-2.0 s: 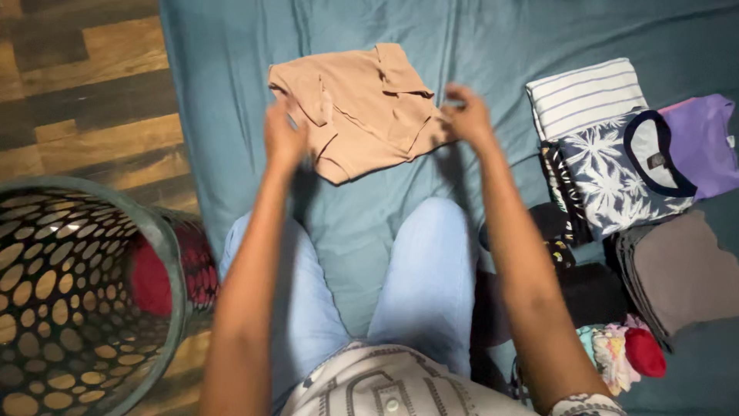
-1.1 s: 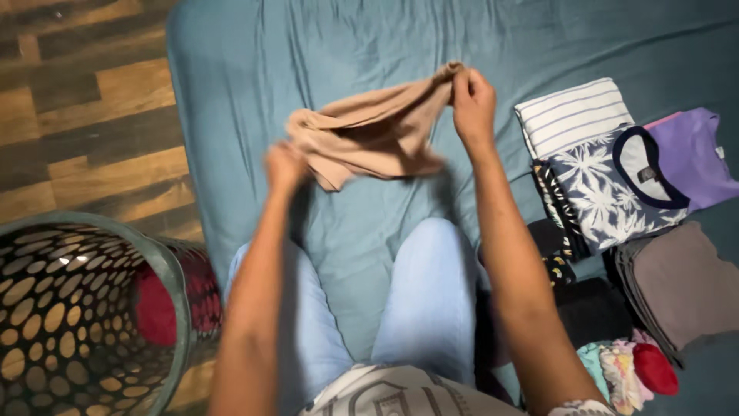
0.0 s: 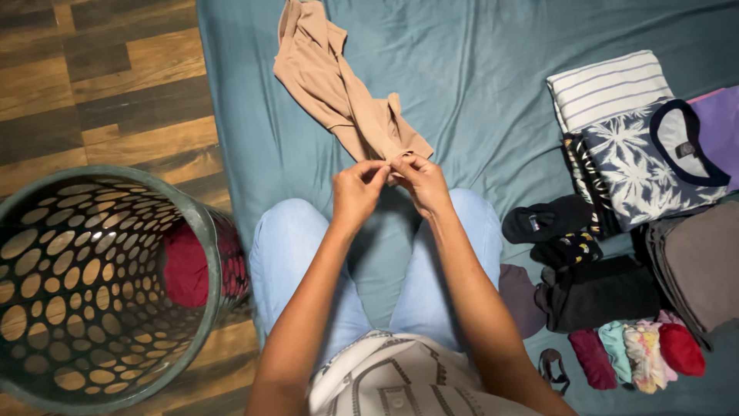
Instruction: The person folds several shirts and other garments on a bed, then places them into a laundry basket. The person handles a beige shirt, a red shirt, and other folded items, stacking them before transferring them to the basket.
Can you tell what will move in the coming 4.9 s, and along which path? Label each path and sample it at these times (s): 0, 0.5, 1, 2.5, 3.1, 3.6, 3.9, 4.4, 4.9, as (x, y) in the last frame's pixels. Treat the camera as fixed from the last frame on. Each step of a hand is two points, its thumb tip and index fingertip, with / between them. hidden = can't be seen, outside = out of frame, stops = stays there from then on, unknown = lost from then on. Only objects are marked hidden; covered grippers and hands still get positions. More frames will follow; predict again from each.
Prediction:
beige shirt: (338, 92) (348, 113) (357, 137) (369, 175) (409, 150) (377, 160) (374, 154) (354, 178) (352, 172)
left hand: (387, 167)/(385, 164) (343, 136)/(349, 132) (367, 164)/(371, 153) (357, 136)/(371, 130) (324, 140)/(338, 135) (352, 153)/(361, 132) (297, 146)/(286, 138) (405, 161)/(412, 158) (284, 135)/(293, 141)
right hand: (398, 160)/(394, 166) (410, 161)/(407, 147) (400, 166)/(390, 154) (405, 155)/(396, 154) (517, 104)/(507, 103) (412, 145)/(402, 153) (475, 117)/(447, 114) (397, 153)/(378, 151) (397, 167)/(391, 160)

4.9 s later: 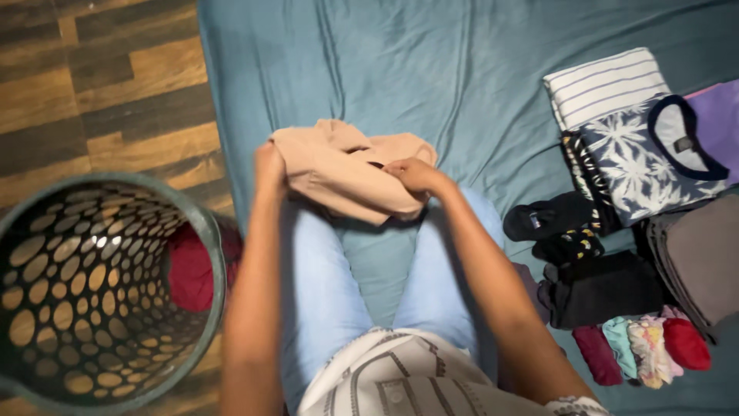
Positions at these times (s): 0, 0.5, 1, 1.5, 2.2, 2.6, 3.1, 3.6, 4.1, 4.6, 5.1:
beige shirt: (350, 171) (345, 174) (375, 135) (378, 146) (385, 148) (383, 153) (383, 132) (378, 131) (367, 102) (446, 26) (395, 47)
left hand: (281, 135)/(290, 141) (355, 160)/(356, 152) (335, 110)/(326, 116) (309, 98)/(299, 85) (298, 86)/(300, 93) (312, 107)/(297, 105) (283, 62)/(296, 81) (286, 60)/(280, 70) (229, 9)/outside outside (325, 89)/(333, 82)
right hand: (394, 165)/(389, 159) (407, 129)/(415, 125) (469, 52)/(465, 51) (456, 66)/(458, 67) (476, 72)/(468, 78) (452, 116)/(453, 112) (480, 42)/(472, 52) (502, 64)/(498, 52) (501, 34)/(496, 34) outside unknown

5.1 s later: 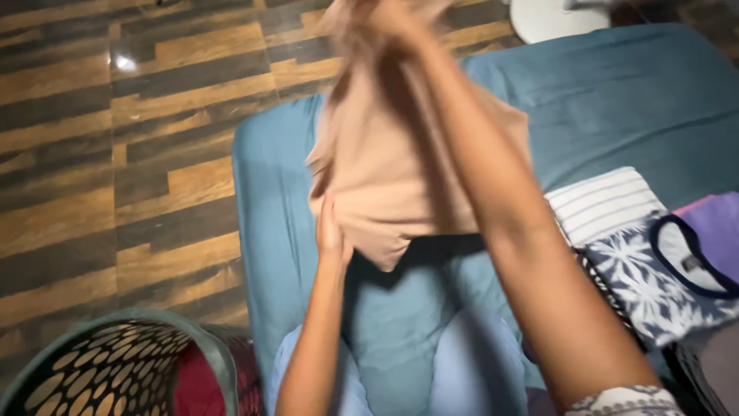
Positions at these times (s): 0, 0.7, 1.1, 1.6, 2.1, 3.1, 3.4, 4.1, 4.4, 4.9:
beige shirt: (393, 156) (371, 177) (378, 175) (366, 172) (372, 173) (384, 114) (357, 35) (388, 173) (390, 167) (392, 164)
left hand: (329, 195)/(338, 185) (318, 234)/(319, 231) (289, 228)/(300, 223) (276, 227)/(283, 227) (261, 209)/(272, 206) (227, 13)/(236, 22) outside (300, 252)/(289, 248) (337, 263)/(333, 244) (303, 192)/(310, 185)

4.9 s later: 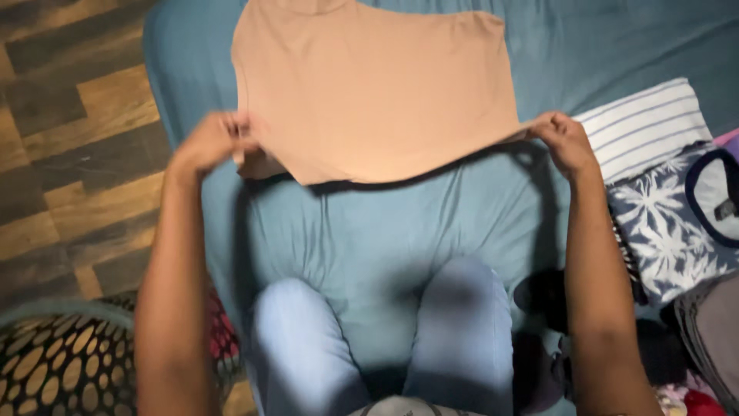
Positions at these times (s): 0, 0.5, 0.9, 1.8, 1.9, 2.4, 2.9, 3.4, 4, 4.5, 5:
beige shirt: (375, 95) (377, 71) (377, 72) (369, 116) (368, 118) (373, 117) (375, 128) (371, 119) (373, 119) (382, 127) (386, 129)
left hand: (255, 146)/(263, 135) (256, 122)/(242, 121) (241, 116)/(242, 120) (223, 176)/(226, 178) (226, 177)/(226, 179) (260, 121)/(254, 108) (267, 117)/(275, 125) (270, 144)/(263, 140) (305, 47)/(291, 17) (291, 31)/(288, 23) (283, 125)/(282, 124)
right hand: (536, 124)/(535, 123) (515, 114)/(512, 115) (511, 115)/(505, 120) (511, 160)/(516, 167) (510, 161)/(515, 170) (440, 127)/(444, 127) (354, 116)/(350, 131) (351, 143)/(357, 133) (495, 63)/(493, 50) (500, 79)/(499, 74) (510, 117)/(508, 112)

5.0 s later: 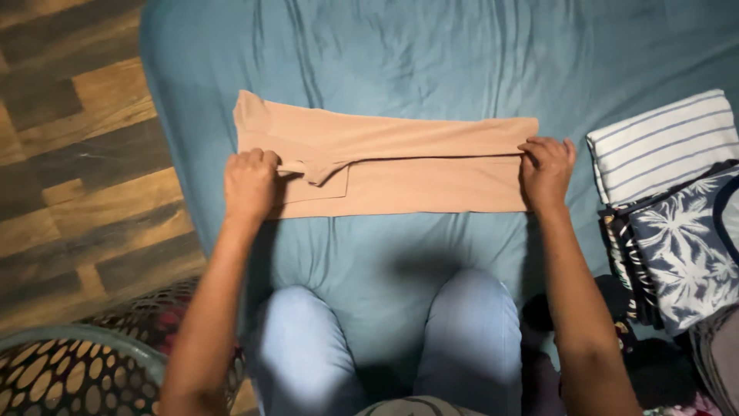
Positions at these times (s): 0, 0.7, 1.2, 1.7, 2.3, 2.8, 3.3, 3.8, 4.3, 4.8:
beige shirt: (387, 162) (378, 177) (382, 174) (382, 176) (382, 178) (380, 183) (382, 183) (389, 173) stops
left hand: (272, 166)/(271, 165) (294, 149)/(293, 125) (296, 199)/(292, 189) (265, 157)/(266, 158) (254, 165)/(257, 163) (288, 181)/(291, 164) (269, 159)/(264, 156) (286, 142)/(268, 114) (430, 153)/(426, 124) (453, 169)/(449, 140)
right hand: (525, 154)/(522, 149) (438, 161)/(457, 139) (329, 213)/(327, 178) (338, 159)/(340, 158) (345, 159)/(340, 154) (331, 189)/(320, 175) (336, 168)/(343, 151) (365, 169)/(376, 139) (521, 141)/(544, 126) (509, 156)/(514, 162)

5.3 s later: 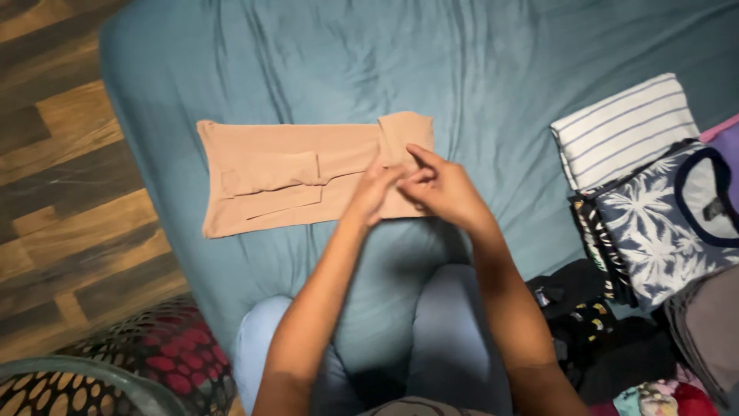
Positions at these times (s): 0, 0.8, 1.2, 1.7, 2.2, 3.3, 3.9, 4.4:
beige shirt: (323, 176) (305, 176) (271, 173) (278, 169) (272, 172) (547, 280) (701, 329) outside
left hand: (406, 164)/(407, 141) (353, 203)/(339, 172) (276, 181)/(284, 160) (220, 206)/(199, 180) (287, 185)/(272, 165) (526, 309)/(526, 278) (606, 307)/(610, 294) (714, 276)/(729, 248)
right hand: (413, 181)/(416, 153) (387, 170)/(384, 150) (303, 187)/(301, 149) (278, 189)/(275, 158) (312, 182)/(345, 154) (552, 264)/(533, 241) (683, 318)/(665, 288) outside

